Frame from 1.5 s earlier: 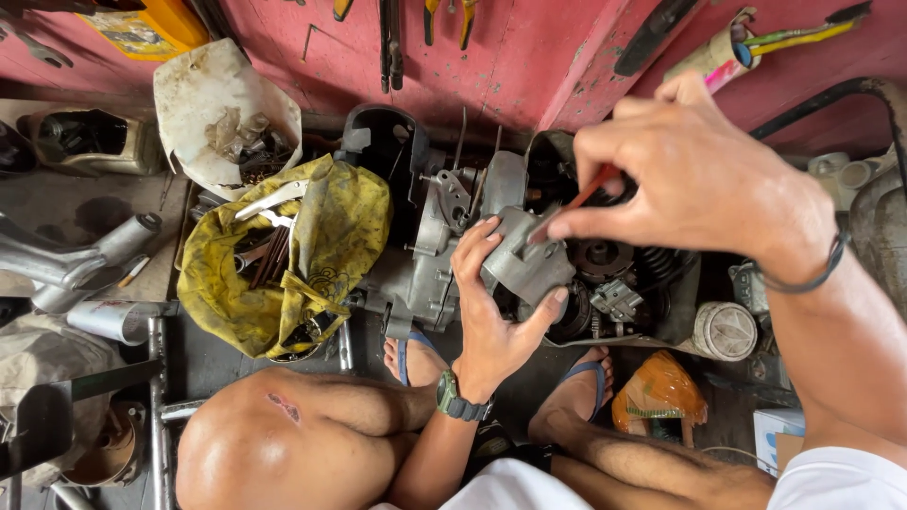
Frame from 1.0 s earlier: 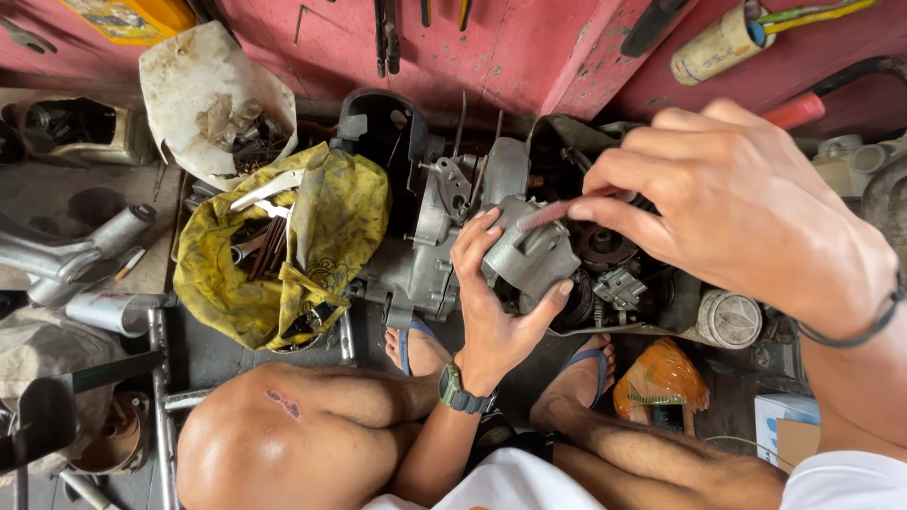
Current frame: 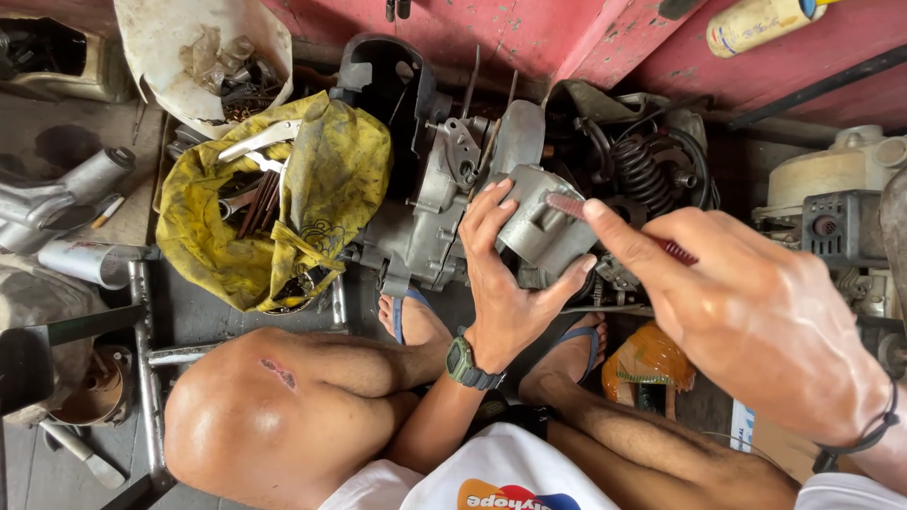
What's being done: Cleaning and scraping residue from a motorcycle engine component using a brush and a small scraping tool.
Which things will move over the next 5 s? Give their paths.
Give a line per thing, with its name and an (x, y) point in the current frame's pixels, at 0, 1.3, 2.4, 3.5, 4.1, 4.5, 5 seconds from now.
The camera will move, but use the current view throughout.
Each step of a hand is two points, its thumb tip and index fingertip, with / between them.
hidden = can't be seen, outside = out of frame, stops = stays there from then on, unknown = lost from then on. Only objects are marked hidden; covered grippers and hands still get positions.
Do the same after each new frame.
thin red-handled scraping tool: (570, 205) (557, 192) (535, 193) (526, 201) (533, 190) (533, 206) (532, 208)
left hand: (587, 259)/(511, 203) (584, 256)/(501, 202) (575, 251)/(499, 189) stops
right hand: (666, 273)/(598, 205) (645, 261)/(584, 192) (639, 260)/(562, 191) (633, 258)/(554, 201) (635, 246)/(562, 188) (639, 260)/(557, 203) (639, 261)/(559, 201)

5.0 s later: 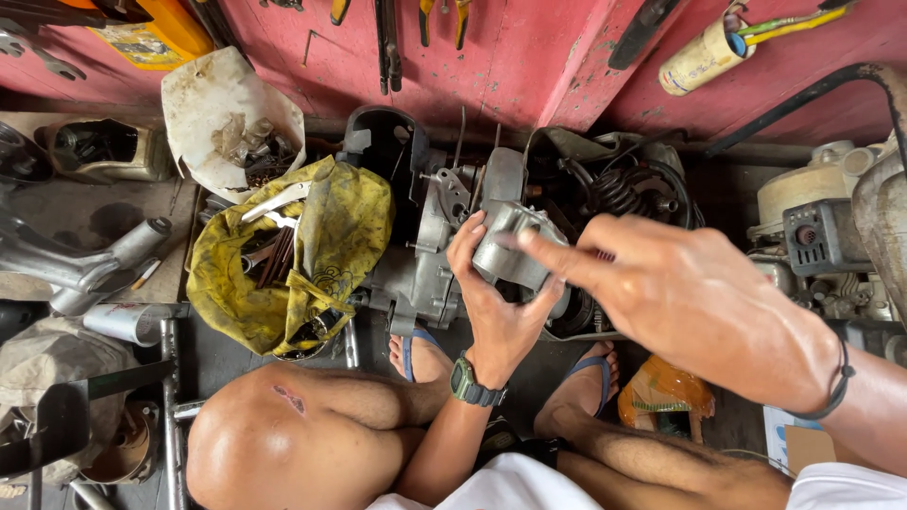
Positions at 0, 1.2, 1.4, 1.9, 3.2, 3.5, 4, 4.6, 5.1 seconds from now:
thin red-handled scraping tool: (509, 241) (520, 225) (521, 224) (517, 235) (523, 224) (526, 224) (519, 243) (527, 230) (535, 222)
right hand: (608, 280)/(530, 233) (621, 271)/(543, 219) (619, 273)/(543, 226) (620, 279)/(543, 235) (624, 280)/(547, 222) (623, 281)/(551, 225) (623, 292)/(546, 246) (630, 290)/(548, 233) (640, 278)/(558, 223)

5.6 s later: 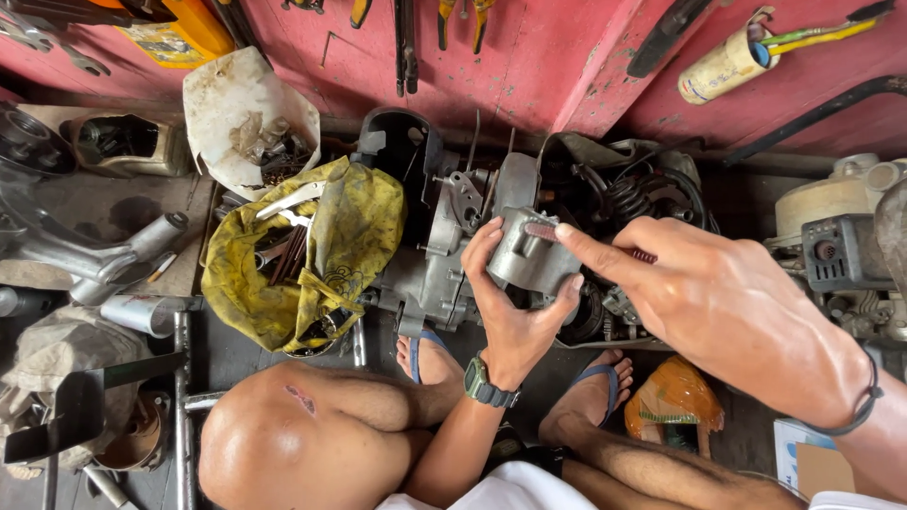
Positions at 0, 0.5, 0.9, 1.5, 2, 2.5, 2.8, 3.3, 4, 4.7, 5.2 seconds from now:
thin red-handled scraping tool: (543, 231) (543, 231) (535, 245) (536, 241) (531, 255) (533, 249) (528, 252) (527, 250) (550, 249) (539, 233) (539, 242)
right hand: (644, 286)/(568, 229) (641, 290)/(562, 236) (642, 287)/(554, 242) (632, 288)/(553, 240) (632, 300)/(554, 255) (634, 292)/(553, 251) (633, 297)/(553, 252) (627, 292)/(549, 252) (653, 286)/(577, 239) (643, 278)/(566, 230) (648, 282)/(564, 234)

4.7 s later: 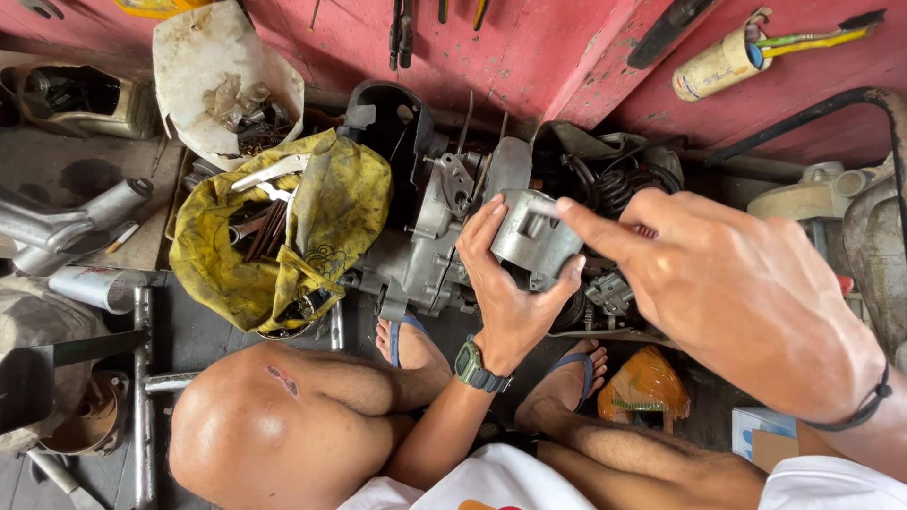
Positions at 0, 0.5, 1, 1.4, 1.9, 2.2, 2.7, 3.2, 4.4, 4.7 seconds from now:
thin red-handled scraping tool: (544, 207) (544, 216) (542, 225) (546, 220) (551, 212) (543, 230) (554, 202) (551, 210) (549, 224) (548, 221)
right hand: (647, 256)/(573, 205) (652, 260)/(571, 209) (645, 266)/(569, 221) (651, 267)/(579, 217) (659, 256)/(581, 206) (645, 269)/(572, 225) (649, 245)/(582, 196) (660, 252)/(585, 206) (562, 169)/(566, 161) (560, 153)/(564, 148)

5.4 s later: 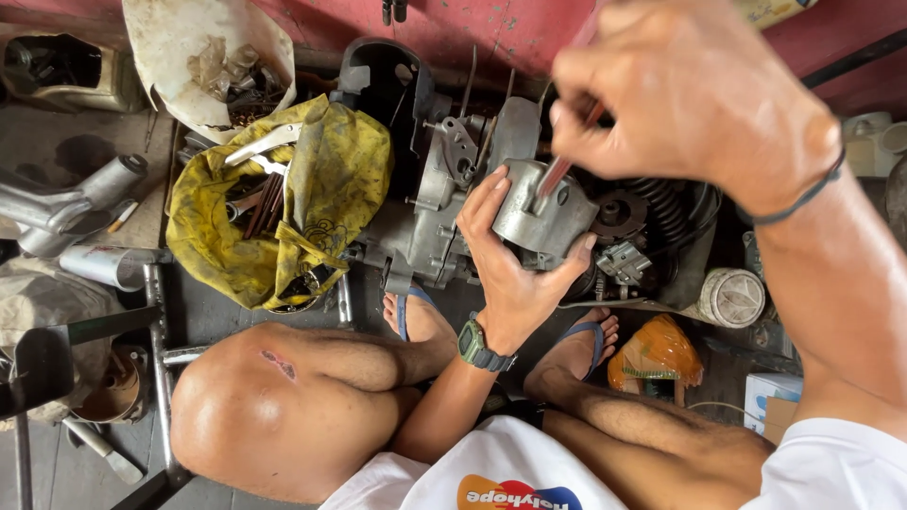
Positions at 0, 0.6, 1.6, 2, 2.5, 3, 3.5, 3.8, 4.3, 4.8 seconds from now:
thin red-handled scraping tool: (557, 171) (566, 157) (568, 158) (559, 181) (587, 156) (554, 165) (556, 161) (553, 161) stops
right hand: (568, 113)/(594, 101) (588, 85)/(618, 82) (583, 79)/(620, 85) (578, 106)/(607, 104) (606, 85)/(639, 79) (565, 107)/(608, 108) (562, 97)/(601, 88) (558, 99)/(597, 89) (564, 87)/(597, 90) (559, 85)/(599, 92)

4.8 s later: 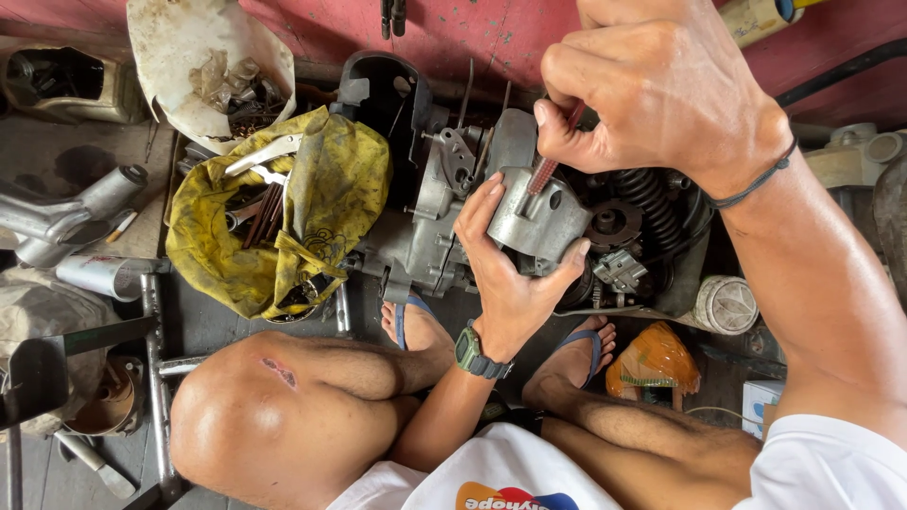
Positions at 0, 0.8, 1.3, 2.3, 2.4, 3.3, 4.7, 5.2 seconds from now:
thin red-handled scraping tool: (544, 173) (536, 190) (533, 191) (531, 203) (533, 195) (545, 191) (575, 158) (561, 163)
right hand: (552, 94)/(591, 101) (516, 118)/(571, 119) (520, 128)/(558, 121) (526, 106)/(562, 148) (529, 104)/(567, 133) (546, 124)/(585, 135) (577, 100)/(624, 104) (562, 102)/(604, 103)

